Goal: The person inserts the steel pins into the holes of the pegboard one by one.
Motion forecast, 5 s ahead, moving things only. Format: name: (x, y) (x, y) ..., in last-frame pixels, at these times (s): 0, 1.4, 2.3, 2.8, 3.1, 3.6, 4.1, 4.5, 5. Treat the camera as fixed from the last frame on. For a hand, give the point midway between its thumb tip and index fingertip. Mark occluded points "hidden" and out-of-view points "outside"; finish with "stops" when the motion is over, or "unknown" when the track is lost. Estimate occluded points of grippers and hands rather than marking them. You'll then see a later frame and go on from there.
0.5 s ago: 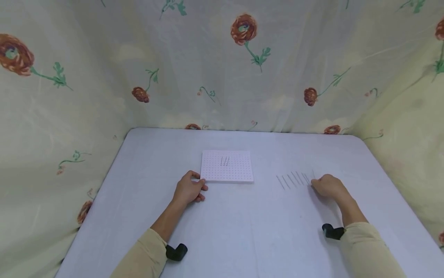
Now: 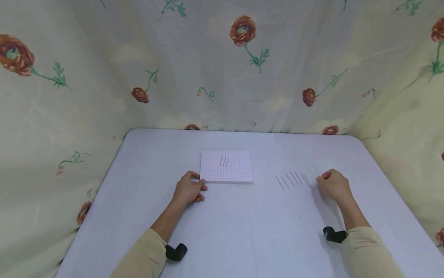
thin steel pin: (318, 171) (295, 161) (275, 157) (256, 157) (248, 158) (239, 160) (232, 162) stops
right hand: (320, 177) (302, 156) (279, 148) (261, 148) (252, 149) (243, 152) (237, 155) stops

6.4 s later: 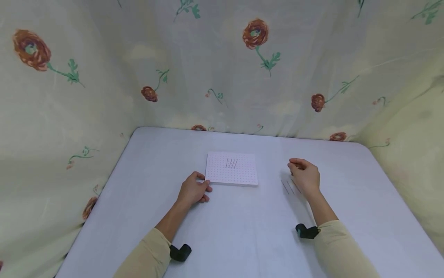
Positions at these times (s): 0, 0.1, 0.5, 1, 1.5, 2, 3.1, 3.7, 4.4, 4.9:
thin steel pin: (313, 186) (313, 186) (313, 186) (313, 186) (313, 186) (313, 185) (324, 179) (313, 171) (305, 173) (291, 165)
right hand: (289, 161) (296, 162) (314, 172) (320, 190) (319, 193) (318, 192) (323, 175) (317, 171) (310, 164) (296, 155)

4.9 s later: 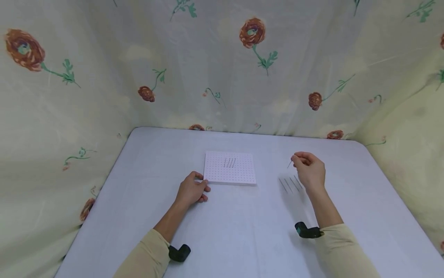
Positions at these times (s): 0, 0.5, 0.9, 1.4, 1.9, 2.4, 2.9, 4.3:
thin steel pin: (289, 164) (269, 161) (257, 158) (245, 159) (239, 163) stops
right hand: (294, 154) (274, 152) (263, 150) (250, 152) (245, 156) (242, 157) (241, 157) (259, 160)

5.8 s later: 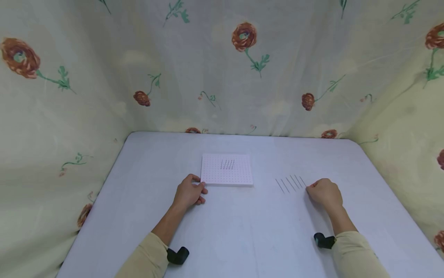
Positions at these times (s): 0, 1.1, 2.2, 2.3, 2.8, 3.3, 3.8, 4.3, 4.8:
thin steel pin: (303, 182) (303, 182) (309, 168) (308, 169) (301, 168) (296, 173) (283, 170) (267, 167) (254, 164)
right hand: (311, 189) (307, 189) (310, 173) (309, 172) (307, 170) (303, 169) (290, 162) (271, 159) (258, 155)

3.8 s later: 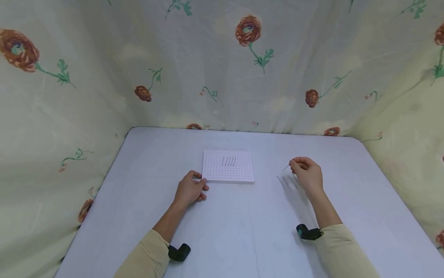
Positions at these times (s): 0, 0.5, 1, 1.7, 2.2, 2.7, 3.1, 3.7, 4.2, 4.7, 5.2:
thin steel pin: (285, 168) (269, 164) (256, 161) (242, 160) (239, 160) stops
right hand: (292, 160) (273, 156) (260, 152) (246, 151) (243, 153) (241, 155) (240, 156) (250, 155) (289, 160) (309, 175) (307, 183)

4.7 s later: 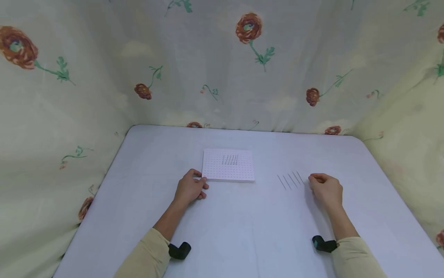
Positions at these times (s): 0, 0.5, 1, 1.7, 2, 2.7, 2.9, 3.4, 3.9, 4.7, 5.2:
thin steel pin: (300, 178) (300, 178) (300, 178) (299, 176) (303, 174) (306, 177) (306, 173) (305, 172) (301, 166) (289, 165) (271, 159)
right hand: (310, 174) (308, 182) (307, 184) (305, 182) (306, 182) (310, 182) (311, 180) (307, 172) (306, 167) (295, 158) (276, 150)

